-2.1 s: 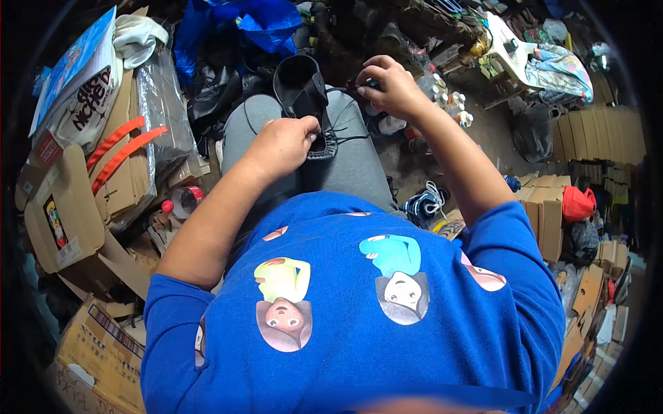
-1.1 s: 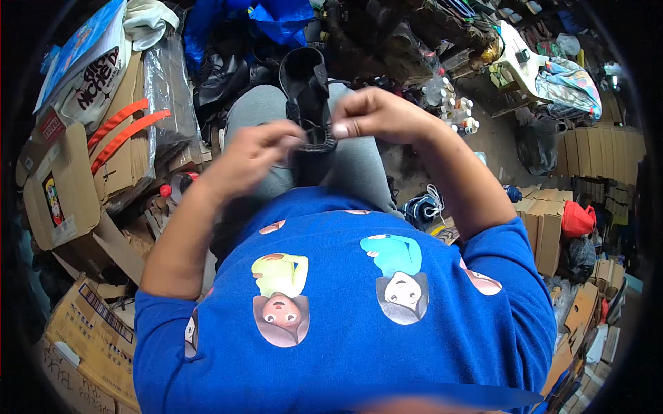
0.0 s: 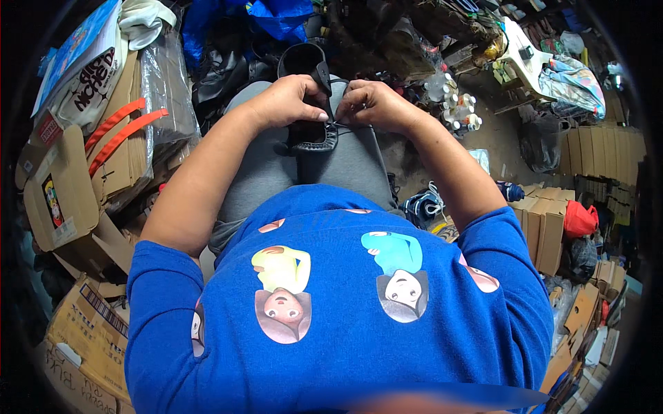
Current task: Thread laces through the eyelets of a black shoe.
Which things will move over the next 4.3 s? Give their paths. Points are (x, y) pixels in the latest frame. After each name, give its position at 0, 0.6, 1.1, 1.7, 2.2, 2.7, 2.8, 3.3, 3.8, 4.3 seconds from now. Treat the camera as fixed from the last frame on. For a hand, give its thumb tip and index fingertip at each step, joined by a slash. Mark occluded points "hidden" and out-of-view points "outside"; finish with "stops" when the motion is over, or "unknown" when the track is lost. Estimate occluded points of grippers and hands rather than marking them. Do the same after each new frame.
thin black lace: (340, 124) (333, 124) (336, 90) (324, 119) (328, 118) (332, 127) (334, 125) (341, 121) stops
left hand: (325, 119)/(325, 108) (314, 128)/(330, 120) (313, 117)/(320, 106) (213, 95)/(217, 118) (193, 79)/(204, 102) (317, 152)/(322, 132) (316, 151)/(321, 131) (312, 98)/(310, 75) (330, 107)/(334, 95) (323, 105)/(334, 98)
right hand: (350, 125)/(339, 118) (354, 127)/(342, 127) (339, 126)/(332, 123) (433, 105)/(419, 98) (402, 134)/(401, 142) (340, 123)/(349, 115) (344, 127)/(352, 121) (361, 121)/(345, 111) stops

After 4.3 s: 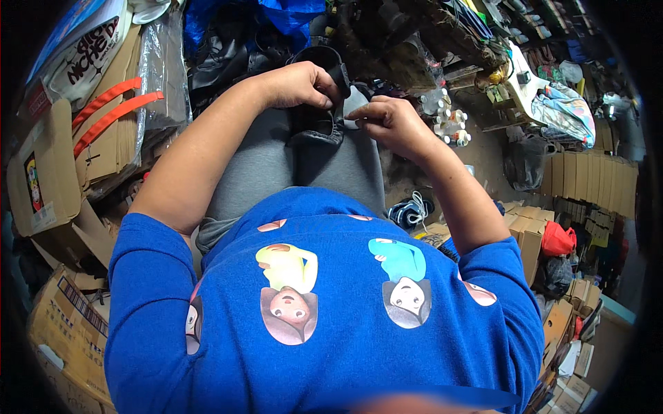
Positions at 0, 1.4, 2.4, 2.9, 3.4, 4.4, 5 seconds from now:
thin black lace: (345, 124) (341, 123) (341, 123) (335, 120) (315, 121) (327, 121) (332, 120)
left hand: (327, 107)/(338, 102) (323, 110)/(337, 104) (323, 116)/(336, 104) (277, 60)/(287, 43) (278, 130)/(284, 125) (300, 122)/(308, 117) (302, 127)/(308, 114)
right hand: (365, 128)/(350, 117) (357, 127)/(348, 119) (351, 118)/(344, 113) (346, 121)/(339, 112) (353, 140)/(335, 123) (357, 120)/(340, 117) (350, 129)/(337, 113)

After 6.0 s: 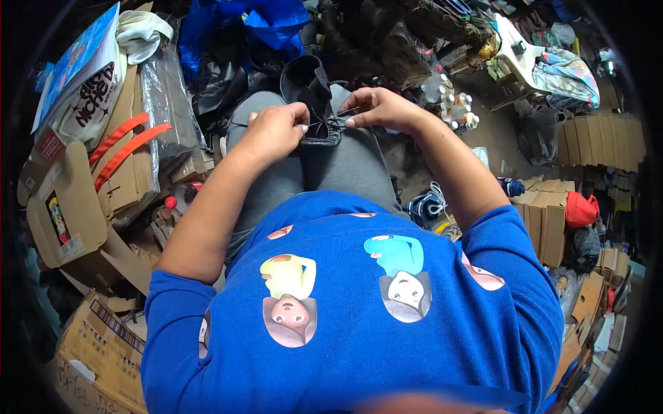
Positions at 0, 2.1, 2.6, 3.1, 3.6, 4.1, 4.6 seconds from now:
left hand: (302, 130)/(304, 125) (72, 178)/(65, 163) (319, 119)/(318, 102) (326, 119)/(329, 112) (328, 121)/(329, 113) (322, 126)/(328, 121) (313, 123)/(318, 113)
right hand: (347, 125)/(343, 117) (456, 136)/(455, 130) (349, 112)/(342, 109) (347, 125)/(340, 117) (355, 117)/(345, 112) (351, 131)/(342, 125) (343, 125)/(341, 124)

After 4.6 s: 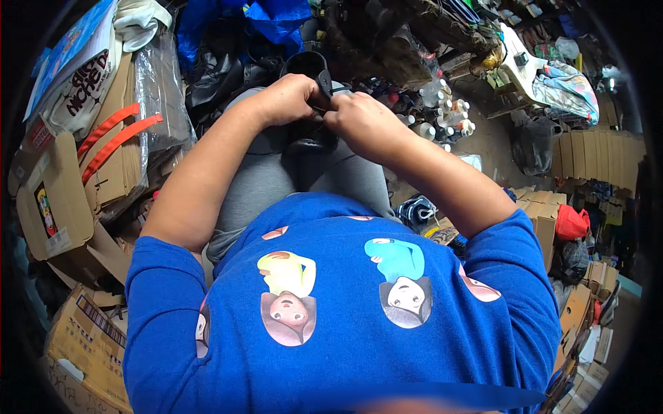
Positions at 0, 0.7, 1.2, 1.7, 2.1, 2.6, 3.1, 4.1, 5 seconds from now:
thin black lace: (325, 114) (319, 126) (316, 119) (332, 118) (341, 128) (337, 144) (340, 138) (340, 132) (343, 127)
left hand: (308, 122)/(314, 111) (246, 178)/(248, 169) (215, 70)/(214, 105) (250, 50)/(245, 52) (310, 91)/(299, 89) (325, 118)/(324, 105) (327, 110)/(329, 101) (308, 122)/(323, 106) (322, 127)/(333, 114)
right hand: (339, 126)/(338, 125) (445, 90)/(431, 94) (390, 140)/(402, 148) (420, 122)/(402, 121) (422, 133)/(402, 132) (348, 139)/(357, 134) (353, 151)/(364, 149) (366, 142)/(349, 131) (360, 130)/(345, 125)

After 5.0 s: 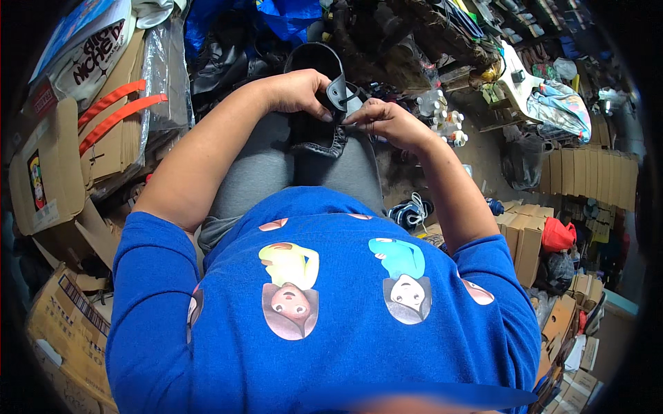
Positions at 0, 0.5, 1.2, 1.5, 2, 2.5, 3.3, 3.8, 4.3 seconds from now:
thin black lace: (344, 124) (329, 125) (320, 128) (325, 127) (326, 127) (331, 128) (329, 132) (345, 136) (345, 133)
left hand: (325, 123)/(336, 111) (259, 85)/(275, 77) (293, 134)/(300, 127) (296, 130)/(307, 125) (294, 130)/(306, 126) (307, 129)/(317, 122) (316, 130)/(308, 125) (310, 126)/(312, 119) (312, 128)/(313, 124)
right hand: (360, 129)/(346, 123) (352, 137)/(342, 127) (355, 148)/(339, 130) (362, 136)/(338, 125) (355, 127)/(338, 124) (352, 137)/(337, 126) (336, 132)/(340, 128) (363, 140)/(364, 135) (357, 141)/(357, 135)

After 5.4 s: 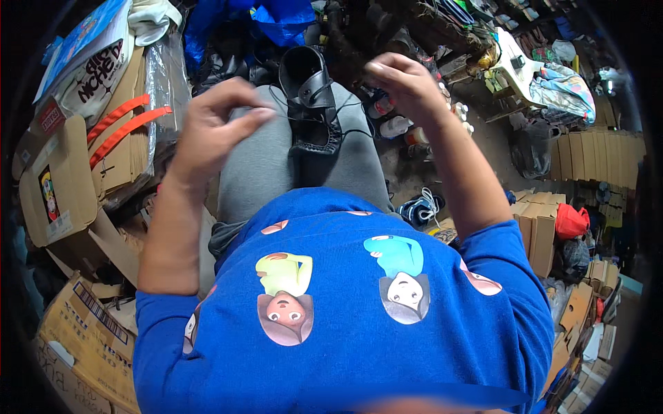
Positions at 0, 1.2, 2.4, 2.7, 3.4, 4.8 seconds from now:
thin black lace: (342, 129) (341, 120) (322, 121) (328, 119) (344, 114) (349, 133)
left hand: (271, 112)/(268, 111) (318, 118)/(316, 90) (312, 126)/(317, 117) (308, 108)/(306, 87) (238, 66)/(250, 99) (325, 110)/(326, 99)
right hand: (372, 68)/(367, 70) (354, 115)/(348, 112) (336, 131)/(336, 131) (338, 125)/(334, 124) (378, 126)/(377, 128) (356, 147)/(371, 147)

